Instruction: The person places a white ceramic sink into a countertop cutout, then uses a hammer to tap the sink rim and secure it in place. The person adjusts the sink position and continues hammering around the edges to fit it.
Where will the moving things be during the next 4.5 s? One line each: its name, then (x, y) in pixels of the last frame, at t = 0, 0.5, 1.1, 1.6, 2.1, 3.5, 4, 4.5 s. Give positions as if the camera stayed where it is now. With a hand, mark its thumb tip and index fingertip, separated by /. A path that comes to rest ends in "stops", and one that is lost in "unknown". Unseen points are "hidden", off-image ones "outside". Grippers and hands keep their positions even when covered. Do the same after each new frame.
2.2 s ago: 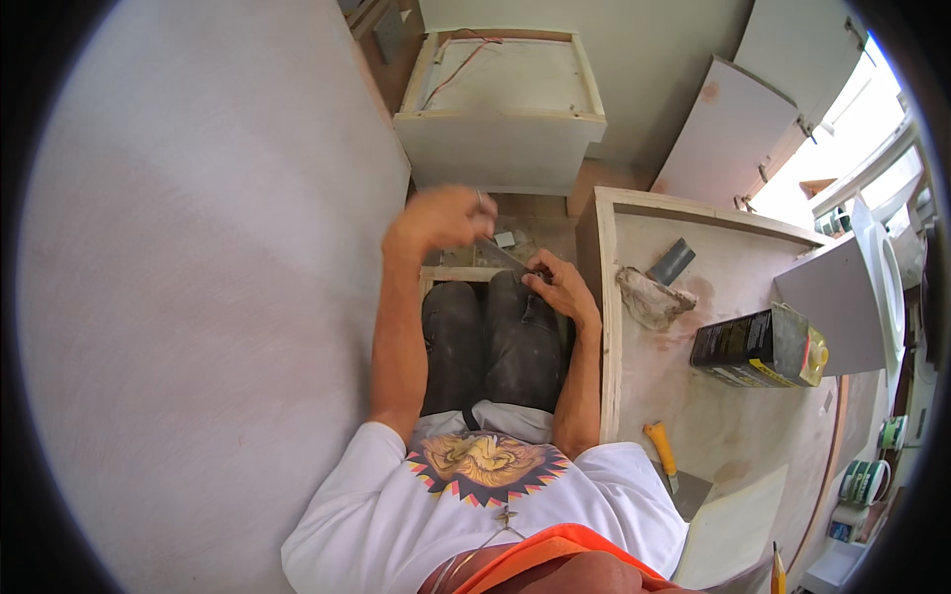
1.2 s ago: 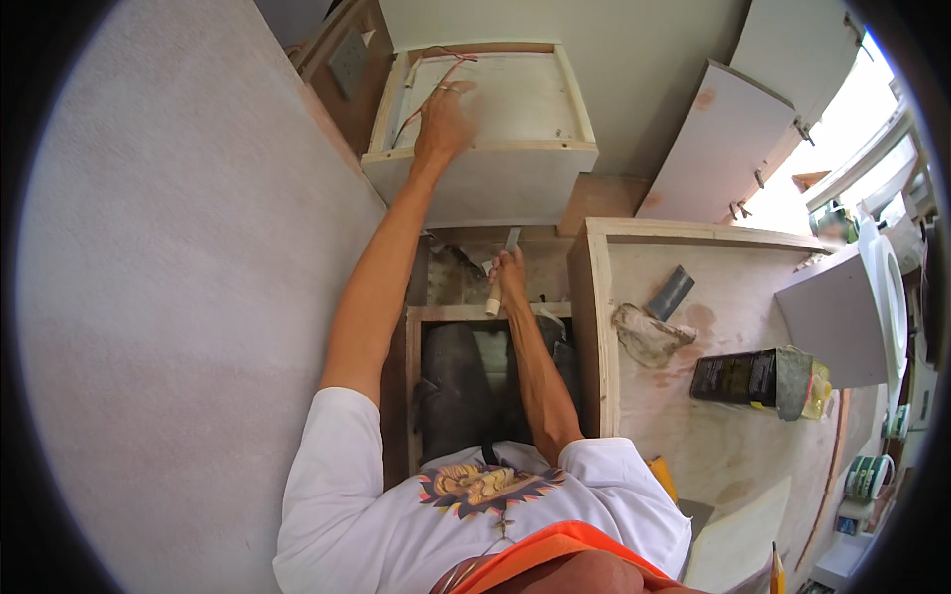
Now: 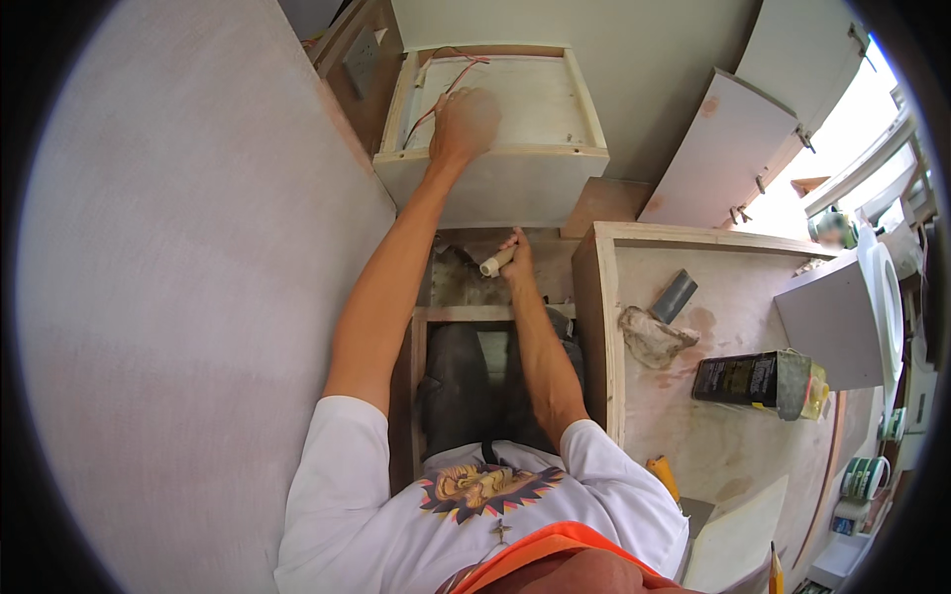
metal file with wooden handle: (508, 252) (503, 257) (466, 266) (477, 260) (436, 283) (410, 280) (412, 270) (401, 282)
right hand: (518, 228)/(517, 237) (509, 228)/(511, 231) (465, 245)/(469, 241) (479, 234)/(477, 228) (436, 245)/(428, 247) (411, 254)/(419, 253) (408, 247)/(413, 250) (404, 262)/(408, 264)

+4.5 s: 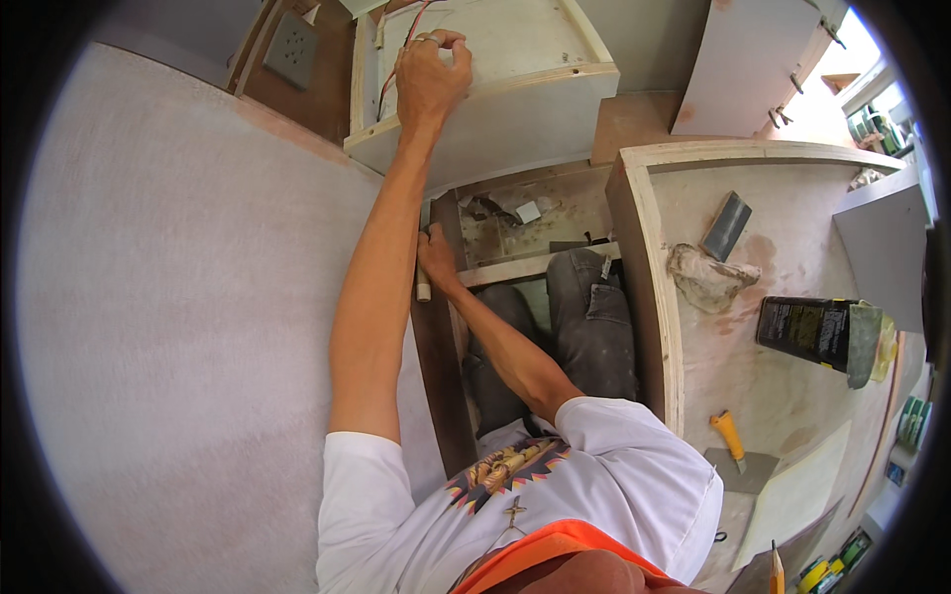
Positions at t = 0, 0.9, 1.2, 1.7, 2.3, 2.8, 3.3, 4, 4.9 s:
metal file with wooden handle: (425, 252) (420, 254) (427, 232) (432, 229) (432, 222) (426, 244) (426, 240) (428, 231) (440, 225)
right hand: (423, 232)/(429, 232) (418, 232)/(422, 235) (428, 205)/(428, 211) (430, 206)/(432, 207) (421, 198)/(423, 202) (427, 217)/(429, 215) (428, 208)/(431, 205) (421, 202)/(422, 204) (436, 204)/(432, 208)

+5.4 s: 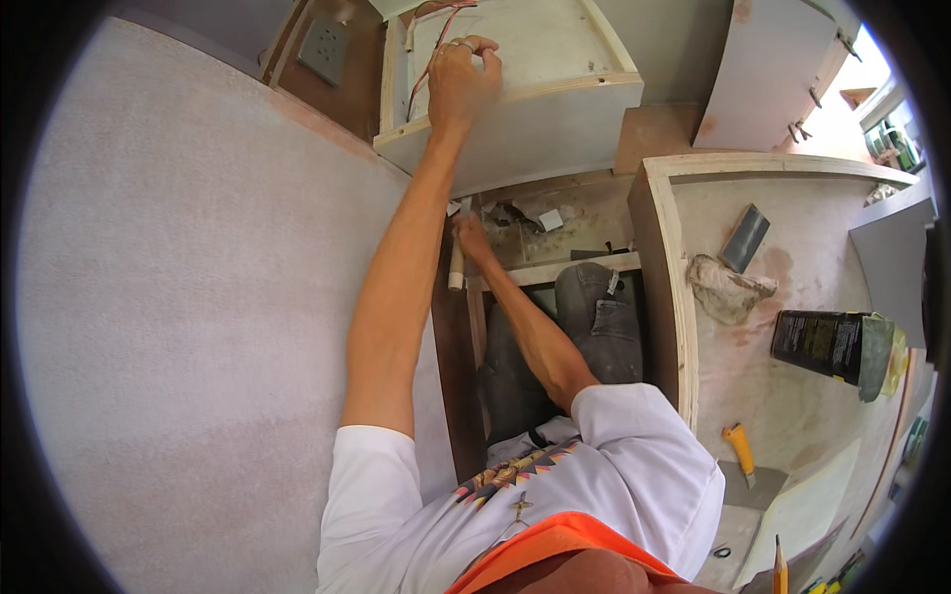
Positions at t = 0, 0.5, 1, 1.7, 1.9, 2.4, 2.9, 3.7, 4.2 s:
metal file with wooden handle: (461, 242) (459, 239) (467, 225) (456, 234) (458, 233) (460, 222) (459, 228) stops
right hand: (458, 214)/(455, 221) (453, 213)/(449, 218) (460, 205)/(456, 199) (442, 206)/(442, 210) (447, 210)/(447, 213) (447, 198)/(450, 200) (455, 201)/(456, 203) (449, 204)/(452, 202) (444, 203)/(448, 203)

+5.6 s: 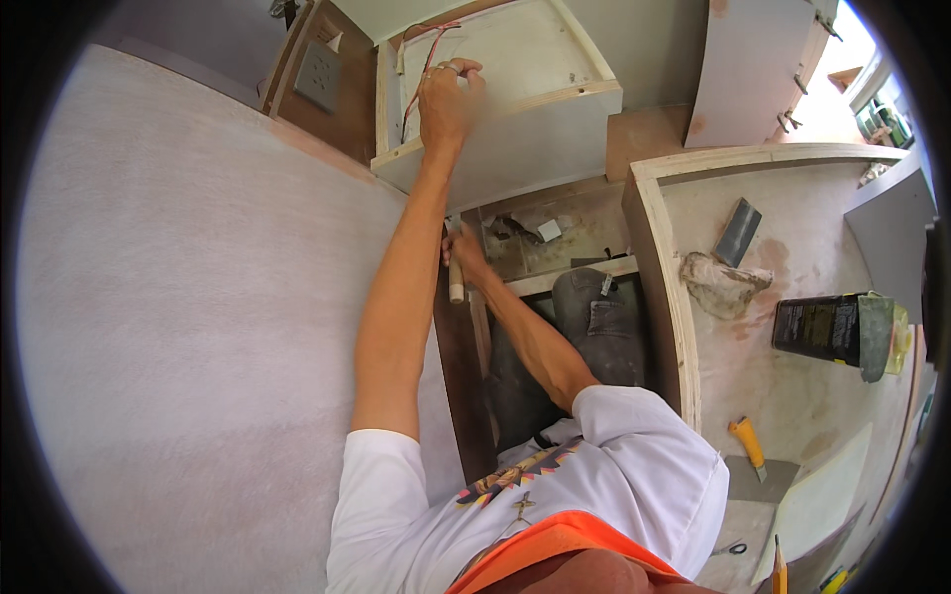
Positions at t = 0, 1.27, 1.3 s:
right hand: (450, 228)/(446, 224) (452, 215)/(466, 208) (453, 214)/(467, 208)

